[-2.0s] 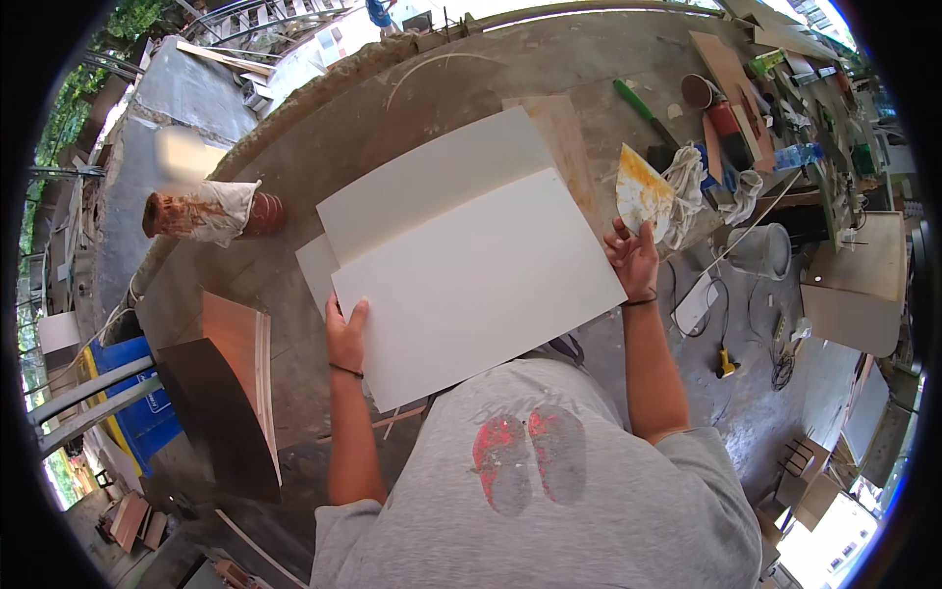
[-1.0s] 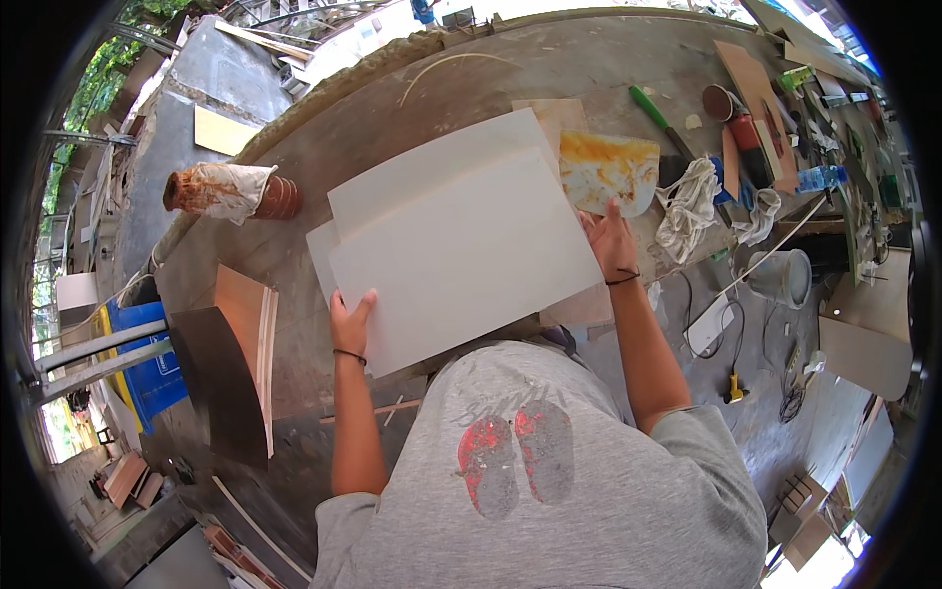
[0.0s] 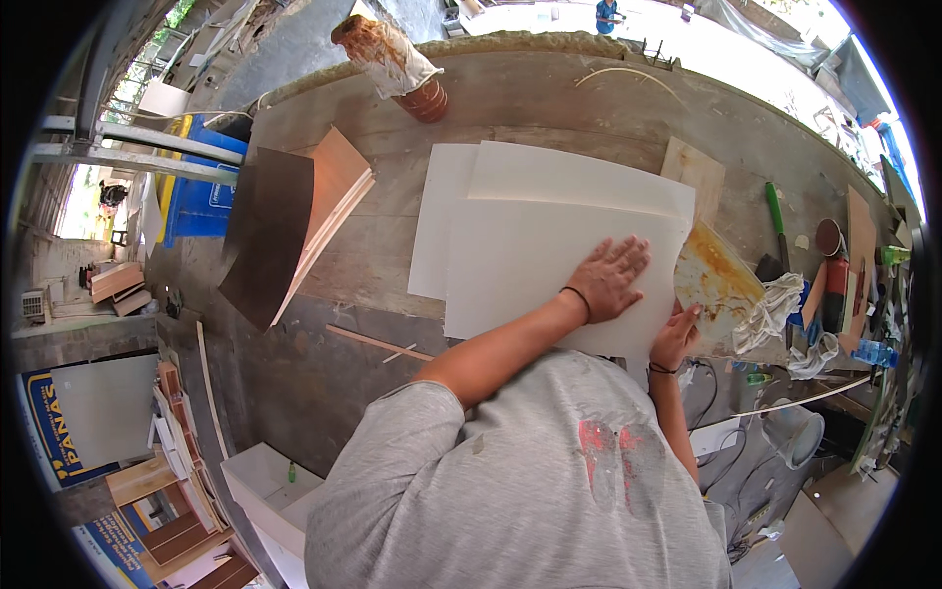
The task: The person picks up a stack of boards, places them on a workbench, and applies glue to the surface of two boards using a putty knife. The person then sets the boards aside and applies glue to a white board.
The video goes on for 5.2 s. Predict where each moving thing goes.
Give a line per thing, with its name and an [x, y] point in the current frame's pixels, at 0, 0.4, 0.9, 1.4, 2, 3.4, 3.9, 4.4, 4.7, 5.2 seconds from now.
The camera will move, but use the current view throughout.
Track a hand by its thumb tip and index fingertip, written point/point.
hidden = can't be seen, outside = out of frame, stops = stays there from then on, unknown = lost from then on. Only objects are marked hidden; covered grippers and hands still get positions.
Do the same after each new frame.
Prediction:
white board: [559, 272] [559, 276] [570, 265] [570, 263] [568, 264] [567, 263] [567, 263] [581, 272] stops
glue-stained flat scraper: [714, 275] [714, 274] [755, 274] [744, 325] [732, 325] [726, 326] [711, 327] [712, 340] [718, 355] [716, 363]
left hand: [635, 294]/[641, 254] [455, 200]/[433, 178] [669, 288]/[664, 233] [678, 276]/[671, 233] [679, 268]/[670, 231] [676, 265]/[666, 230] [662, 254]/[660, 219] [664, 220]/[657, 203] [662, 199]/[650, 196] [673, 213]/[658, 211]
right hand: [698, 308]/[676, 317] [703, 308]/[676, 320] [743, 305]/[732, 275] [730, 345]/[723, 325] [721, 349]/[710, 329] [714, 350]/[705, 332] [699, 348]/[680, 338] [698, 363]/[682, 345] [701, 372]/[685, 355] [699, 380]/[685, 364]

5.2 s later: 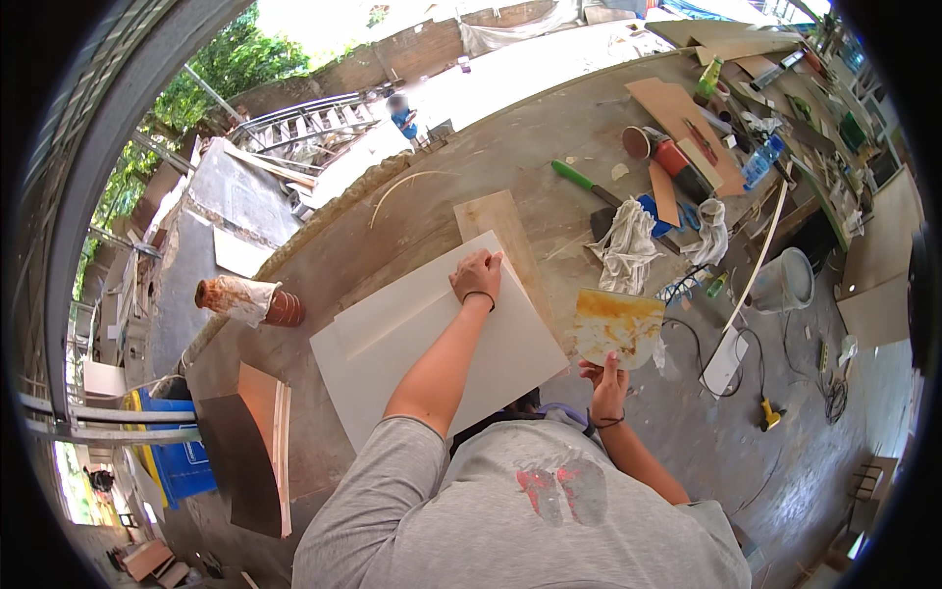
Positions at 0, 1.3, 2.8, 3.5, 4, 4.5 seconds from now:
white board: [453, 356] [441, 328] [374, 298] [390, 278] stops
glue-stained flat scraper: [617, 327] [628, 301] [602, 291] [630, 303] stops
left hand: [498, 257]/[488, 265] [427, 372]/[439, 329] [466, 210]/[471, 187] [456, 198]/[473, 181] stops
right hand: [613, 352]/[595, 350] [625, 325]/[607, 324] [605, 317]/[586, 319] [630, 327]/[609, 326] stops

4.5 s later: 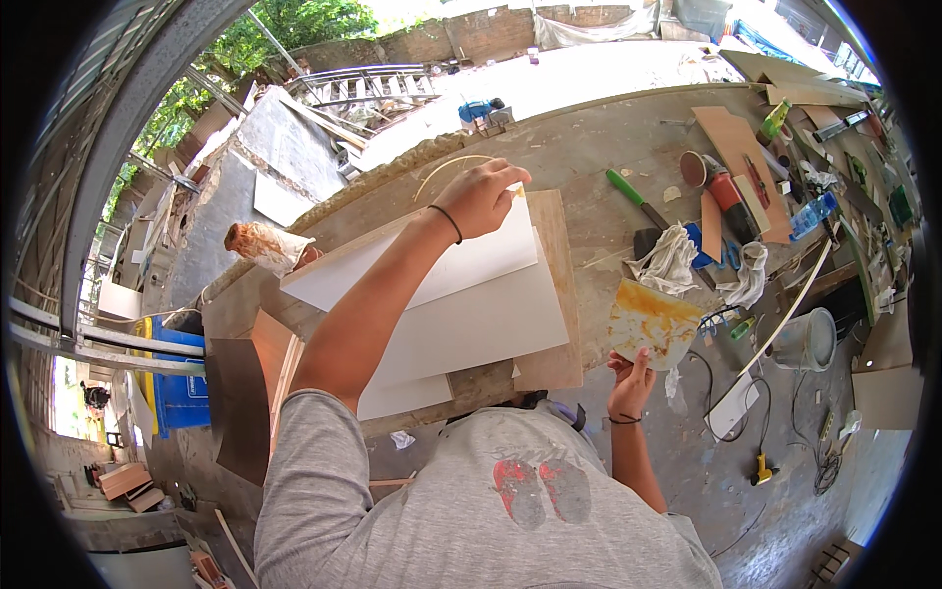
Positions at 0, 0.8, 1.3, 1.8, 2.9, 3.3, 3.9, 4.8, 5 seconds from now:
white board: [430, 253] [424, 262] [413, 262] [447, 353] [457, 318] stops
glue-stained flat scraper: [653, 324] [656, 325] [663, 330] [679, 302] [573, 277] [577, 284] [579, 286] [604, 323] [595, 337]
rag-wrapped glue bottle: [271, 247] [271, 247] [271, 247] [271, 247] [271, 247] [271, 247] [271, 247] [292, 300] [301, 350]
left hand: [508, 194]/[525, 181] [518, 188]/[512, 174] [447, 228]/[446, 198] [483, 406]/[518, 380] [374, 365]/[373, 363] [370, 361]/[374, 375] [352, 330]/[344, 340] [281, 322]/[297, 260] [297, 363]/[320, 314]
right hand: [647, 348]/[628, 343] [651, 353]/[633, 346] [655, 355]/[643, 347] [673, 333]/[659, 322] [571, 302]/[567, 292] [574, 308]/[567, 300] [577, 312]/[572, 305] [597, 359]/[588, 340] [590, 373]/[588, 354]

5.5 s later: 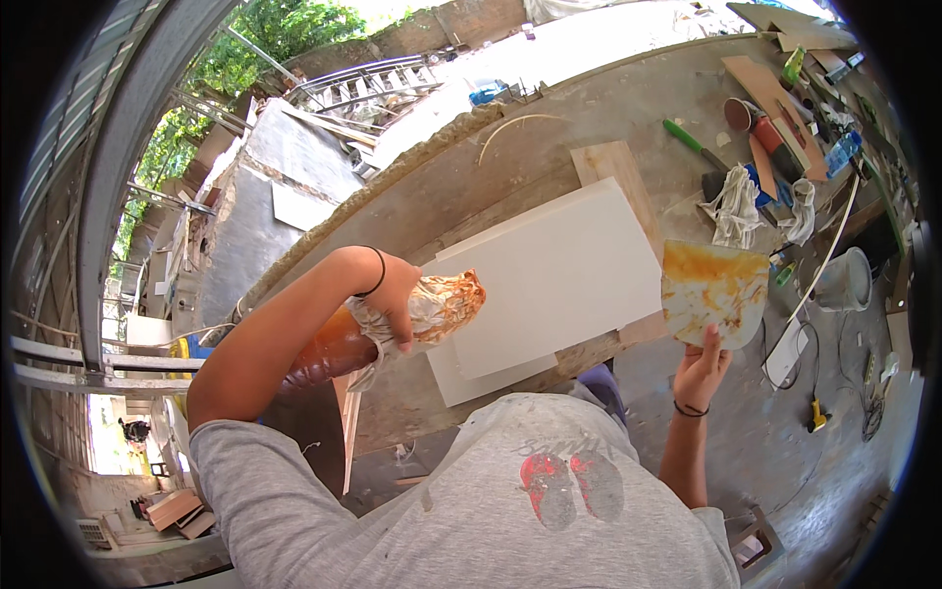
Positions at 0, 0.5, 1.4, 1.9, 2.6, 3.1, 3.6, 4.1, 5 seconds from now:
glue-stained flat scraper: [714, 293] [706, 295] [603, 262] [536, 294] [568, 284] [601, 264] [581, 266] [573, 277] [509, 286]
rag-wrapped glue bottle: [390, 324] [397, 316] [419, 315] [426, 309] [395, 276] [347, 248] [328, 234] stops
left hand: [401, 351]/[401, 291] [403, 346]/[404, 281] [415, 357]/[413, 278] [424, 359]/[413, 272] [413, 334]/[385, 237] [382, 280]/[336, 228] [354, 229]/[305, 237] [388, 263]/[338, 270] [492, 348]/[475, 352]
right hand: [713, 329]/[711, 312] [708, 329]/[706, 310] [624, 302]/[610, 278] [581, 315]/[544, 288] [604, 306]/[591, 288] [619, 292]/[621, 264] [616, 317]/[616, 256] [613, 266]/[601, 264] [510, 266]/[487, 263]

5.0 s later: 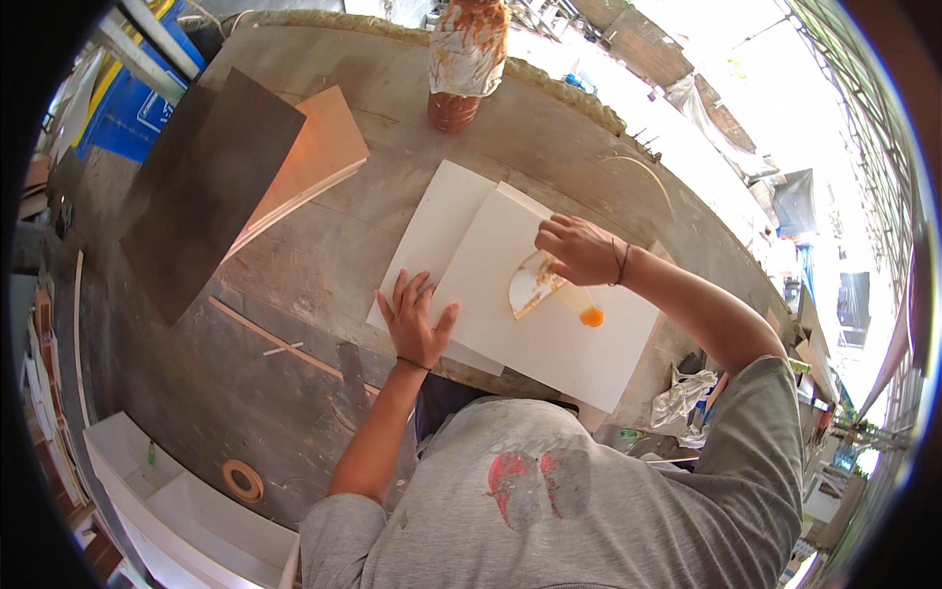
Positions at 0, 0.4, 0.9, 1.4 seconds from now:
glue-stained flat scraper: [536, 283] [456, 213] [516, 260] [543, 256]
right hand: [553, 269]/[543, 248] [480, 195]/[468, 171] [541, 252]/[539, 224] [564, 258]/[575, 228]

